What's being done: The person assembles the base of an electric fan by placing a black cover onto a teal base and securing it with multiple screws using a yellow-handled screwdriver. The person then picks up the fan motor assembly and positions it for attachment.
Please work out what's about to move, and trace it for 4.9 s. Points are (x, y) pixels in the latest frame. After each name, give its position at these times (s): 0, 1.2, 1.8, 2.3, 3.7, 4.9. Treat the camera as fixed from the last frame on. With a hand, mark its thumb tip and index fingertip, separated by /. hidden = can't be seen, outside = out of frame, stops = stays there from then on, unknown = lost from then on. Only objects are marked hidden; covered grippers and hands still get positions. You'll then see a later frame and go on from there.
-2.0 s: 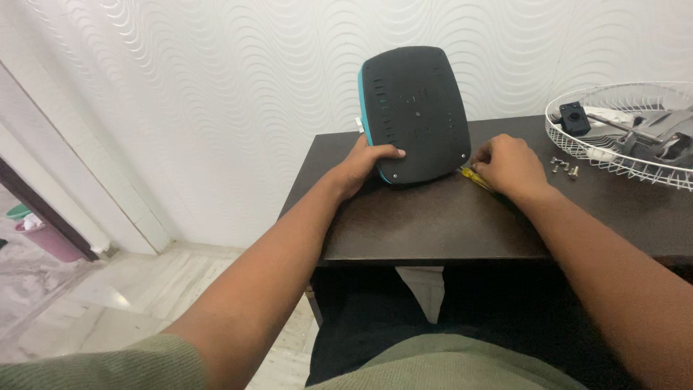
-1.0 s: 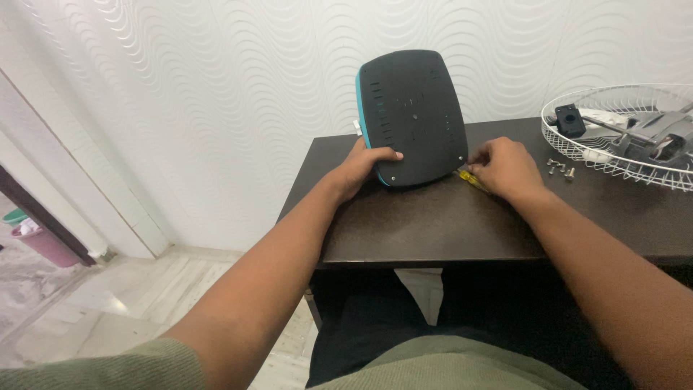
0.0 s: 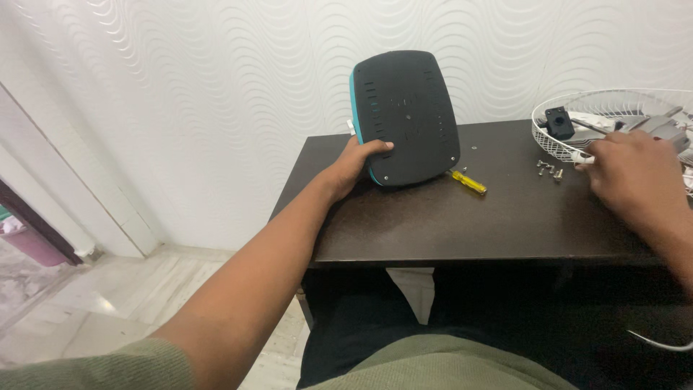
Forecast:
teal fan base with black cover: (405, 117) (403, 118) (404, 117) (392, 113) (387, 111) (402, 111)
yellow-handled screwdriver: (462, 179) (462, 179) (462, 179) (462, 179) (465, 181) (470, 163)
left hand: (390, 145)/(383, 137) (388, 146)/(377, 138) (387, 145)/(374, 133) (368, 128)/(361, 125) (353, 118)/(345, 119) (401, 148)/(388, 134)
right hand: (589, 164)/(596, 156) (580, 165)/(590, 160) (468, 176)/(466, 166) (466, 170)/(468, 166) (457, 180)/(452, 177) (447, 170)/(449, 165)

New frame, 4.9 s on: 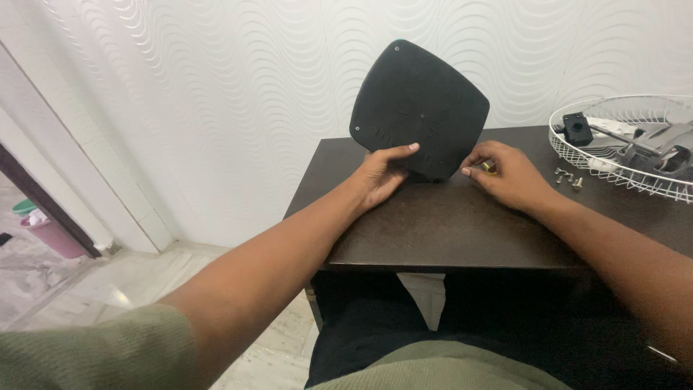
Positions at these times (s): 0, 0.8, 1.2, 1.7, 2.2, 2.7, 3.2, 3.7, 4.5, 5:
teal fan base with black cover: (420, 112) (389, 99) (397, 98) (407, 95) (416, 96) (420, 96) (423, 97) (423, 97) (418, 96) (400, 96)
yellow-handled screwdriver: (487, 166) hidden hidden hidden hidden hidden hidden hidden (475, 164) (468, 158)
left hand: (418, 148)/(405, 135) (417, 134)/(403, 126) (421, 135)/(414, 131) (428, 139)/(420, 134) (435, 140)/(422, 134) (436, 142)/(423, 137) (440, 144)/(425, 139) (440, 145)/(424, 139) (436, 142)/(421, 136) (421, 141)/(390, 135)
right hand: (463, 172)/(465, 167) (449, 156)/(447, 154) (453, 156)/(454, 149) (457, 153)/(457, 148) (458, 153)/(458, 150) (459, 157)/(461, 151) (458, 159)/(461, 153) (460, 161)/(462, 156) (463, 167)/(475, 159) (470, 162)/(474, 161)

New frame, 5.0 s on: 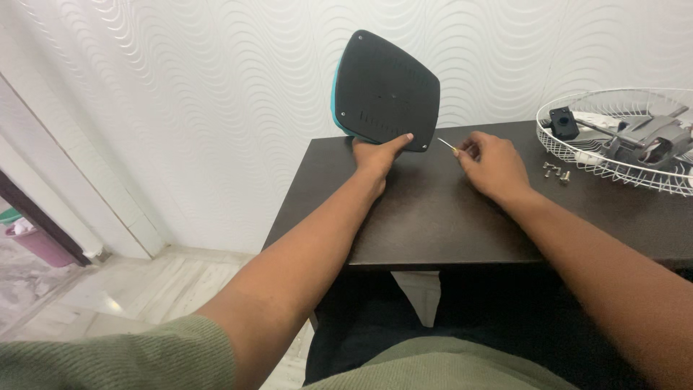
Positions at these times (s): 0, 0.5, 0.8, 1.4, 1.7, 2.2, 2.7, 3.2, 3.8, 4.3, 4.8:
teal fan base with black cover: (387, 92) (395, 95) stops
left hand: (409, 136)/(378, 131) (415, 141)/(387, 133) (416, 143)/(390, 133) (417, 145)/(389, 134) (417, 144)/(392, 131) (416, 145)/(387, 133) stops
right hand: (457, 156)/(462, 154) (447, 157)/(454, 154) (447, 160)/(452, 155) (445, 161)/(452, 158) (446, 171)/(453, 155) (445, 171)/(455, 159) (440, 168)/(454, 157) (441, 165)/(456, 158) stops

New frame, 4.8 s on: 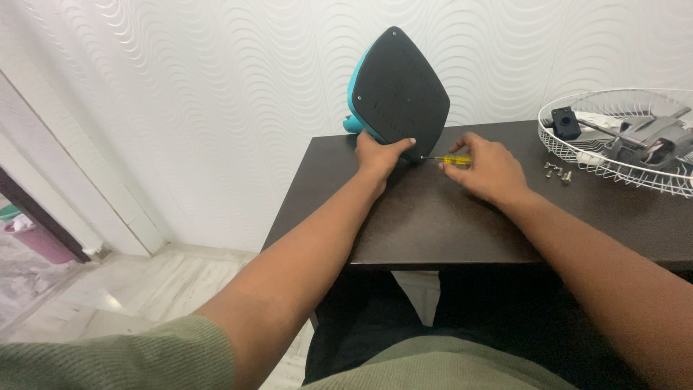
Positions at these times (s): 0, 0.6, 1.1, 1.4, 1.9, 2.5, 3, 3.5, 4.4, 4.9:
right hand: (447, 167)/(460, 156) (445, 165)/(457, 155) (445, 165)/(455, 156) (441, 157)/(457, 158) (449, 149)/(460, 152) (443, 169)/(450, 156) (431, 168)/(445, 167) (429, 171)/(441, 166) stops

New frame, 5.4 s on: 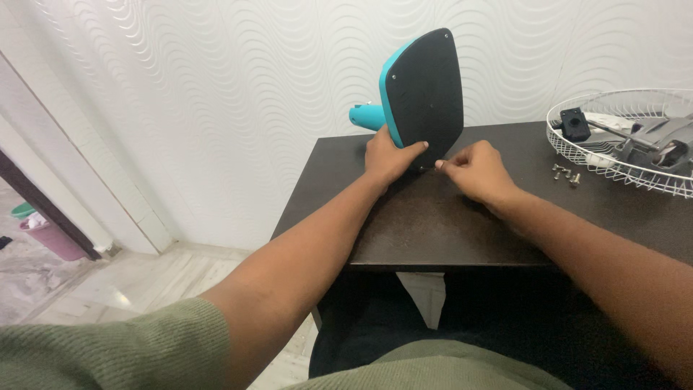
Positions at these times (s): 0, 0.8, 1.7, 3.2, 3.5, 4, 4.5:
teal fan base with black cover: (421, 99) (385, 87) (437, 101) (429, 110) (431, 110) stops
yellow-handled screwdriver: (448, 166) (465, 135) (504, 132) (454, 160) (457, 162) (457, 163) (449, 165)
small silver screw: (421, 168) (428, 137) (477, 151) (473, 125) (477, 125) stops
left hand: (424, 145)/(403, 131) (413, 119)/(401, 126) (393, 104)/(387, 111) (416, 142)/(401, 129) (418, 143)/(400, 129) (421, 146)/(409, 130) (424, 147)/(410, 127)
right hand: (437, 164)/(448, 169) (464, 137)/(469, 142) (479, 131)/(498, 129) (445, 163)/(443, 156) (447, 164)/(445, 157) (443, 165)/(442, 158) (440, 162)/(449, 167)

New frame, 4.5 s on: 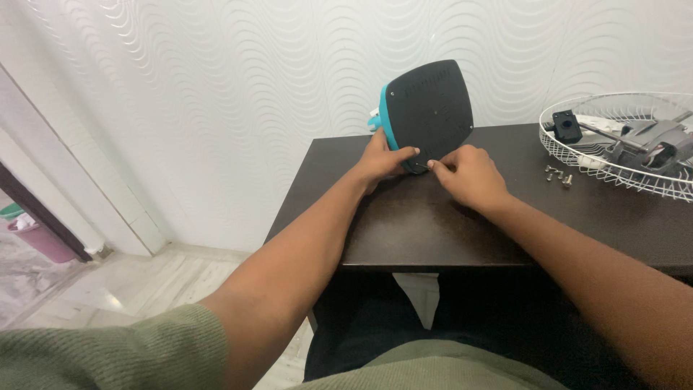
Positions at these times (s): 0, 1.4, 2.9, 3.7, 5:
teal fan base with black cover: (427, 114) (431, 114) (423, 112) (453, 92) (414, 109)
yellow-handled screwdriver: (440, 167) (448, 168) (444, 164) (470, 139) (441, 163)
small silver screw: (471, 127) (478, 127) (467, 121) (523, 82) (433, 57)
left hand: (416, 150)/(402, 130) (417, 148)/(399, 131) (417, 146)/(401, 130) (398, 114)/(416, 130) (405, 134)/(392, 135)
right hand: (431, 164)/(440, 170) (437, 170)/(438, 164) (437, 162)/(440, 160) (449, 141)/(452, 154) (433, 164)/(429, 160)

